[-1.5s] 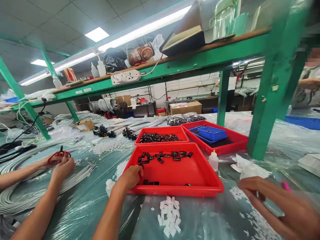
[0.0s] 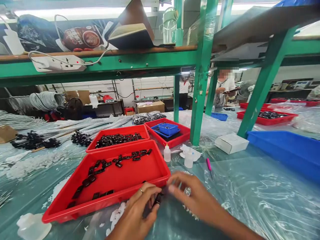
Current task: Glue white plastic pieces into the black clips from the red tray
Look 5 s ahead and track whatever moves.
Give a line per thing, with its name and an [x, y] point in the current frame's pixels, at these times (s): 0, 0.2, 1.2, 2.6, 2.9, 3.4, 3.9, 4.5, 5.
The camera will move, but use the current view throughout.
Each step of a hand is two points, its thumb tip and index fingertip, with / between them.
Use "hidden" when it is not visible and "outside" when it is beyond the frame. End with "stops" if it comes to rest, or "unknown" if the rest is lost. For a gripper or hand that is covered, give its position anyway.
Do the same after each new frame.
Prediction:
translucent glue squeeze bottle: [189, 160] [189, 160] [177, 182] [175, 197] [176, 197] [175, 197] [176, 199] [175, 201] [189, 169]
black plastic clip: [158, 198] [154, 194] [147, 186] [149, 191] stops
left hand: [155, 204]/[163, 193] [152, 198]/[156, 186] [145, 187]/[149, 185] [146, 194]/[155, 191] [145, 193]/[154, 187] [146, 191]/[154, 187] [144, 192]/[155, 188] [144, 192]/[153, 189] [143, 191]/[152, 189]
right hand: [172, 183]/[172, 186] [189, 157]/[192, 156] [182, 184]/[173, 175] [184, 198]/[174, 190] [186, 199]/[176, 192] [185, 198]/[174, 193] [185, 201]/[175, 192] [188, 202]/[173, 198] [190, 174]/[191, 161]

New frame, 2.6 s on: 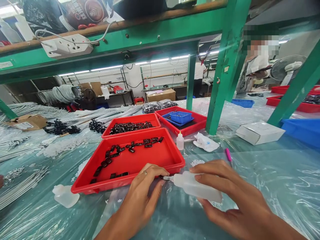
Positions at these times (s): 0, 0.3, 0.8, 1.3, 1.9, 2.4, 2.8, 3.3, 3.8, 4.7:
translucent glue squeeze bottle: [196, 186] [197, 186] [196, 186] [197, 189] [197, 191] [214, 158] [208, 146] [194, 180] [197, 185] [198, 189]
left hand: [161, 179]/[170, 177] [160, 178]/[169, 174] [160, 177]/[169, 173] [159, 177]/[171, 175] [158, 177]/[168, 175] [158, 176]/[167, 175] [154, 175]/[163, 175] [154, 176]/[164, 175] [157, 179]/[167, 178] [158, 179]/[167, 180]
right hand: [204, 188]/[194, 179] [206, 189]/[196, 181] [205, 187]/[194, 181] [206, 191]/[194, 181] [210, 192]/[193, 187] [212, 163]/[214, 149] [208, 150]/[209, 142] [199, 182]/[188, 173] [204, 187]/[188, 180] [206, 190]/[190, 187]

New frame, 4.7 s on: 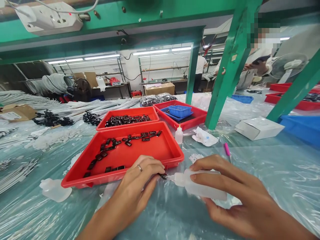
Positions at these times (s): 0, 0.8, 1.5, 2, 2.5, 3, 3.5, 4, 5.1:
translucent glue squeeze bottle: [200, 185] [211, 143] stops
black plastic clip: [163, 175] [157, 169] [143, 154] [145, 155] [156, 166] [157, 170] [143, 172] [139, 173] [153, 175]
flat white plastic piece: hidden hidden hidden [150, 191] [159, 163] [158, 165] hidden hidden hidden
left hand: [156, 173]/[166, 175] [153, 172]/[160, 167] [139, 156]/[147, 153] [142, 158]/[146, 154] [155, 169]/[159, 165] [157, 170]/[159, 173] [152, 169]/[147, 175] [147, 169]/[141, 176] [158, 176]/[158, 178]
right hand: [208, 186]/[192, 182] [206, 136]/[208, 136] [146, 197]/[134, 199] [151, 188]/[145, 191] [162, 162]/[159, 166] [159, 169]/[157, 178] [171, 153]/[163, 151] [187, 168]/[197, 170] [161, 178]/[165, 181]

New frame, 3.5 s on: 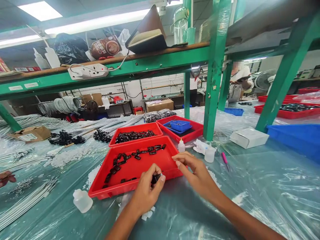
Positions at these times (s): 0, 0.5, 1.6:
black plastic clip: [156, 179] [152, 180] [163, 181]
left hand: [163, 175]/[159, 182] [159, 177]/[155, 183] [168, 181]/[167, 184]
right hand: [176, 161]/[170, 160] [191, 177]/[200, 178] [171, 179]/[174, 183]

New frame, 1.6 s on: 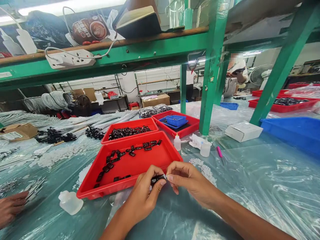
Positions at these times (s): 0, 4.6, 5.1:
left hand: [163, 178]/[162, 181] [140, 157]/[136, 160] [146, 151]/[147, 148]
right hand: [166, 177]/[169, 181] [197, 223]/[184, 229] unknown

